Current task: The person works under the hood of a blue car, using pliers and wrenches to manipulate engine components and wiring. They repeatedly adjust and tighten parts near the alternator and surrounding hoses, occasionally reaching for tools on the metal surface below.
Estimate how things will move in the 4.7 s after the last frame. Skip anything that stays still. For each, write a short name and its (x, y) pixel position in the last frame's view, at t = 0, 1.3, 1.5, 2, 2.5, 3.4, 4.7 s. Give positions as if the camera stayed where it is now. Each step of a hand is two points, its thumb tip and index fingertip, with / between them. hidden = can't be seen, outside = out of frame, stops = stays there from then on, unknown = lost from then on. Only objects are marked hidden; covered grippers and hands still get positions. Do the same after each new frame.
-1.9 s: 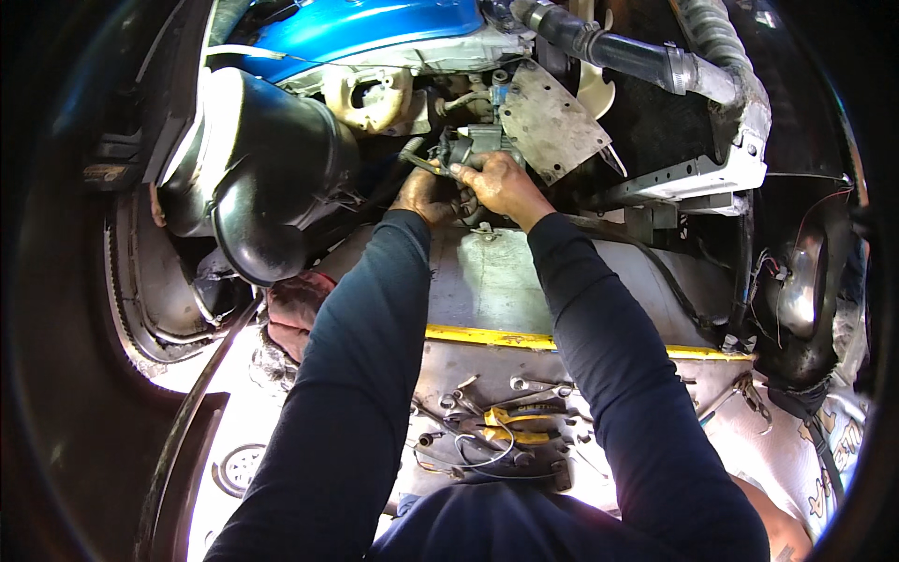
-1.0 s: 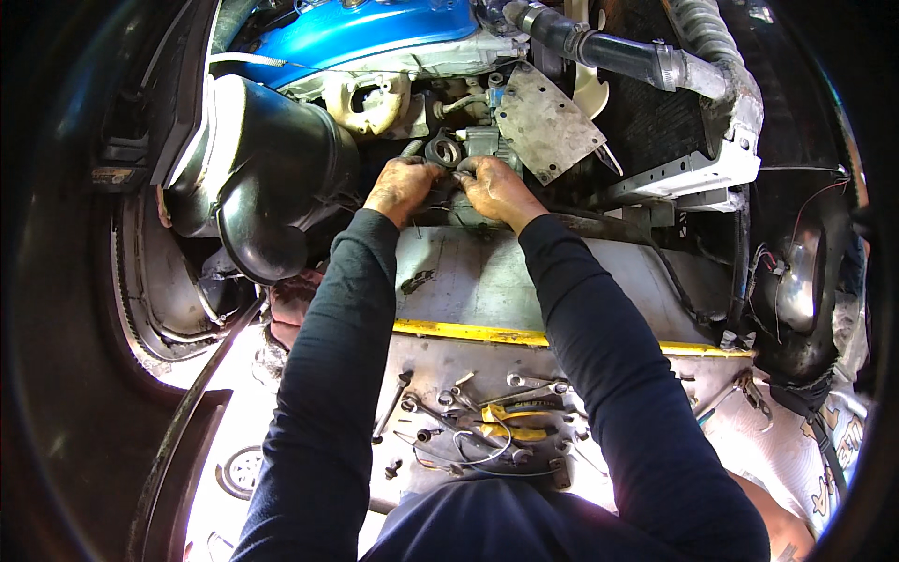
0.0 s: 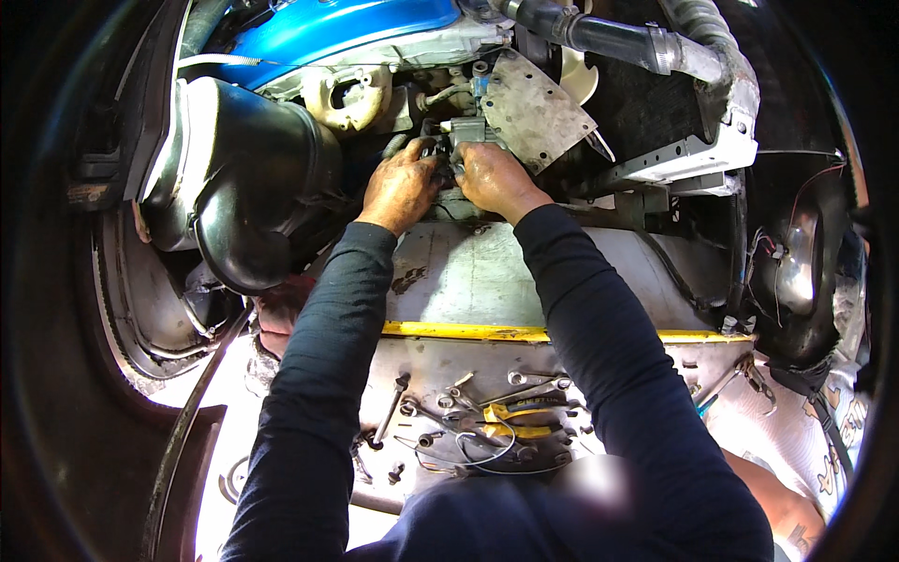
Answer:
roll of black electrical tape: (452, 163) (452, 198) (451, 202) (455, 200) (463, 153) (470, 194) (484, 191)
black sleeved wiring cable: (582, 222) (580, 219) (581, 212) (584, 213) (588, 205) (591, 211) (596, 203)
left hand: (434, 181)/(437, 162) (448, 166)/(431, 164) (444, 164)/(435, 165) (448, 176)/(434, 159) (453, 180)/(435, 167) (456, 170)/(446, 164) (460, 180)/(451, 165)
right hand: (456, 174)/(461, 166) (447, 218)/(444, 209) (441, 206)/(437, 181) (450, 186)/(445, 192) (490, 165)/(474, 167) (476, 176)/(466, 190) (495, 170)/(482, 172)

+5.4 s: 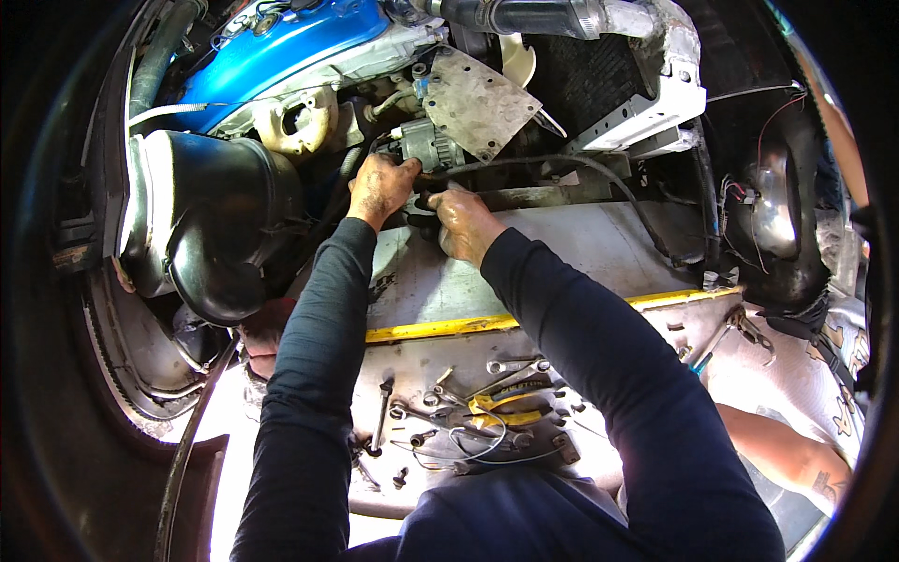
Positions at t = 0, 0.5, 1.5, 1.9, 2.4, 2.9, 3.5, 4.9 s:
roll of black electrical tape: (441, 205) (448, 188) (442, 212) (428, 158) (436, 160) (431, 160) (435, 163) (445, 191)
black sleeved wiring cable: (559, 157) (560, 169) (559, 169) (562, 153) (563, 139) (566, 137) (567, 146) (565, 147)
left hand: (420, 167)/(402, 170) (426, 173)/(414, 166) (424, 172)/(409, 172) (427, 170)/(411, 164) (431, 184)/(418, 164) (433, 181)/(419, 160) (425, 182)/(422, 155) (438, 178)/(410, 152)
right hand: (423, 200)/(421, 193) (457, 162)/(444, 170) (440, 193)/(433, 191) (447, 179)/(442, 176) (448, 168)/(440, 166) (451, 166)/(448, 165) (460, 165)/(447, 158) (439, 185)/(435, 179)

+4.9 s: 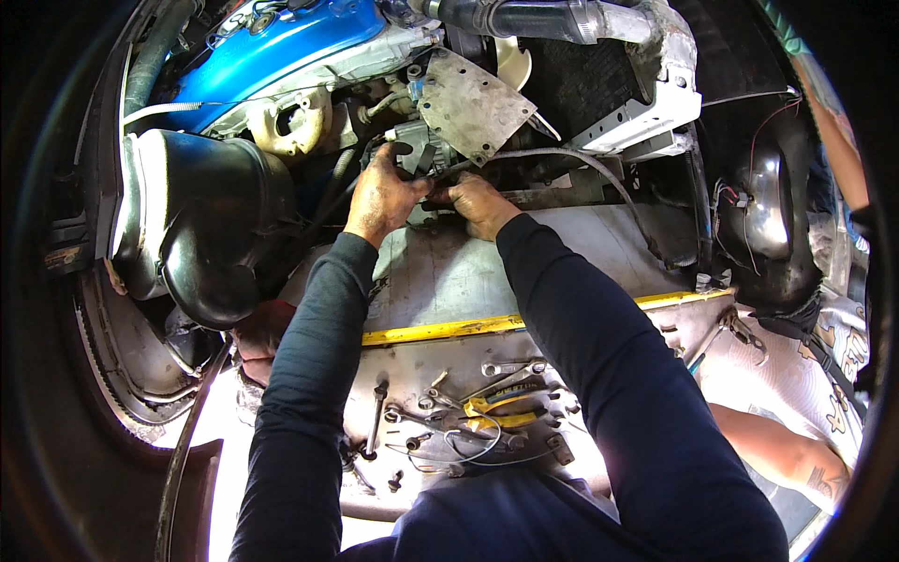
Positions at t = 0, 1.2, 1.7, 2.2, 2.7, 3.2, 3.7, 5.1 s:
roll of black electrical tape: (438, 194) (452, 201) (448, 201) (437, 153) (419, 153) (430, 182) (442, 214) hidden
black sleeved wiring cable: (559, 150) (556, 160) (554, 169) (556, 184) (563, 189) (579, 183) (561, 168) (587, 187)
left hand: (431, 180)/(403, 154) (427, 187)/(417, 172) (428, 184)/(411, 179) (425, 194)/(414, 182) (423, 205)/(410, 184) (429, 197)/(416, 172) (426, 189)/(413, 175) (414, 197)/(405, 161)
right hand: (432, 188)/(428, 182) (458, 195)/(457, 214) (454, 191)/(455, 211) (440, 143)/(451, 169) (400, 158)/(437, 164) (419, 160)/(425, 159) (438, 207)/(437, 211) (435, 166)/(443, 167)

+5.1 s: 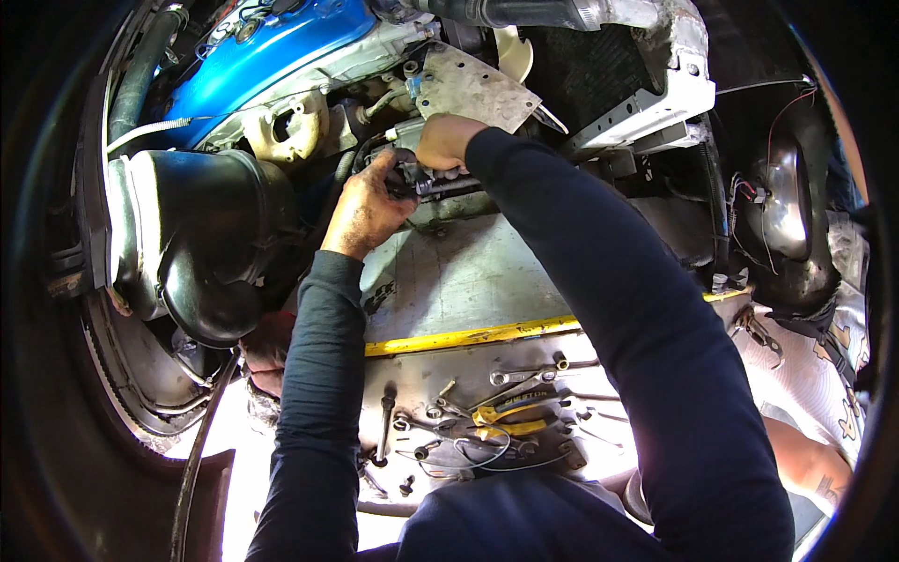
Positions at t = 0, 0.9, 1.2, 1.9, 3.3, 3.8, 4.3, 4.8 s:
roll of black electrical tape: hidden (444, 242) (406, 136) (436, 145) (437, 210) (463, 161) (469, 193) (470, 195)
black sleeved wiring cable: (597, 183) (557, 179) (590, 179) (575, 171) (567, 160) (553, 157) (560, 189) (559, 180)
left hand: (417, 199)/(406, 162) (417, 194)/(409, 181) (415, 205)/(403, 190) (418, 200)/(410, 181) (427, 196)/(420, 191) (422, 203)/(412, 195) (406, 218)/(405, 187) (425, 218)/(415, 202)
right hand: (438, 165)/(447, 165) (448, 259)/(445, 252) (408, 145)/(426, 149) (450, 161)/(460, 159) (441, 209)/(437, 203) (449, 174)/(445, 172) (463, 205)/(473, 199) (465, 204)/(476, 200)

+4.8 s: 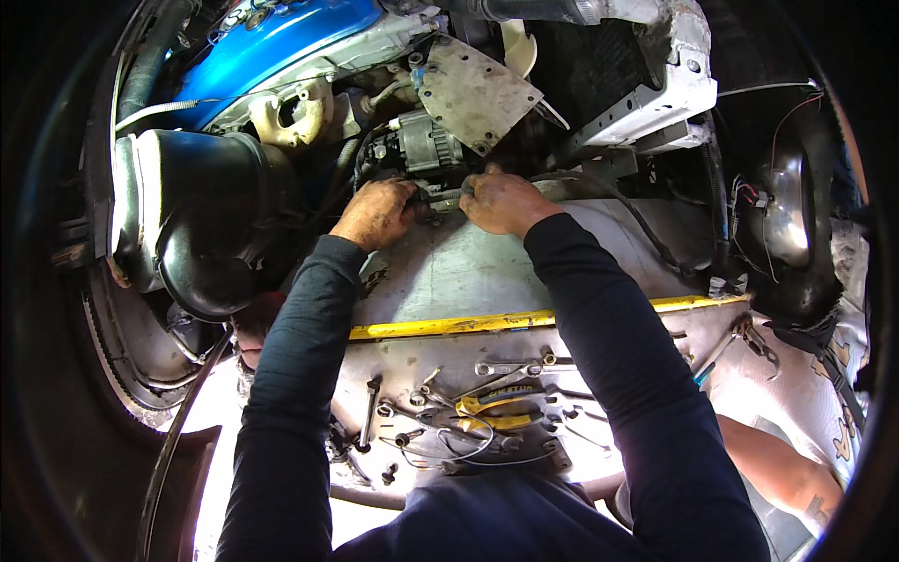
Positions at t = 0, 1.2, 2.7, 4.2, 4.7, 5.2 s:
black sleeved wiring cable: (559, 176) (545, 184) (507, 186) (495, 208) (492, 208) (489, 204)
left hand: (423, 208)/(415, 191) (376, 197)/(382, 189) (410, 190)/(396, 186) (406, 187)/(398, 189) (419, 192)/(413, 196) (421, 202)/(407, 197)
right hand: (464, 196)/(476, 193) (492, 209)/(496, 200) (516, 181)/(524, 182) (515, 197)/(509, 193) stops

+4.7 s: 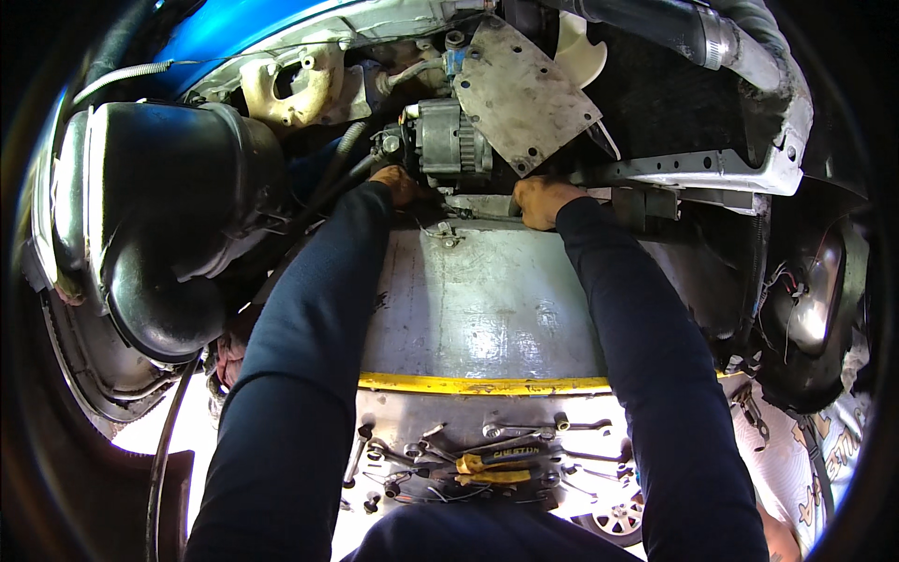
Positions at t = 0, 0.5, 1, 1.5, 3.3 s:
black sleeved wiring cable: (503, 218) (499, 212) (513, 214) (509, 210) (530, 207)
left hand: (423, 188)/(415, 191) (424, 199)/(409, 190) (400, 182)/(404, 182) (387, 189)/(387, 190) (340, 422)/(333, 403)
right hand: (531, 215)/(520, 203) (529, 210)/(522, 204) (532, 188)/(538, 181) (532, 184)/(540, 183) (559, 156)/(565, 157)

